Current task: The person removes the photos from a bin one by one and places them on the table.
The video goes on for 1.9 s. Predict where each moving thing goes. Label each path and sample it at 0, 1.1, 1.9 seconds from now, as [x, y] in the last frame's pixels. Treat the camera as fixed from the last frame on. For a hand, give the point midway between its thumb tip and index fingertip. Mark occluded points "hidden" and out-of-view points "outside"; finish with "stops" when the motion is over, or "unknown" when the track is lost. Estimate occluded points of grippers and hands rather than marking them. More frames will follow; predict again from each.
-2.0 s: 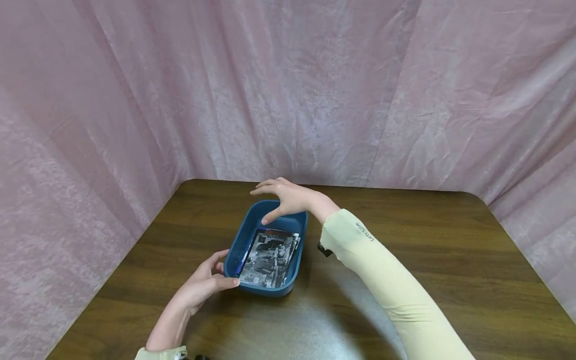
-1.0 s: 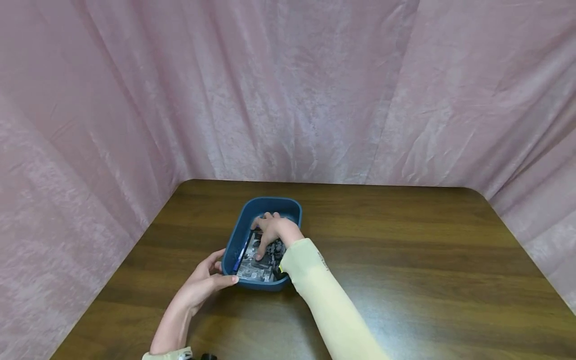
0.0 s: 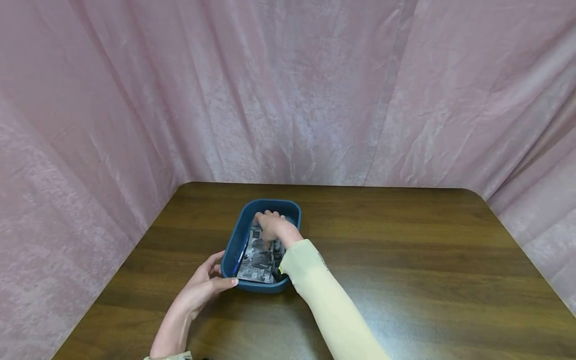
black-and-white photo: [261, 254] [256, 245] [317, 193]
right hand: [257, 235] [261, 220] [328, 177]

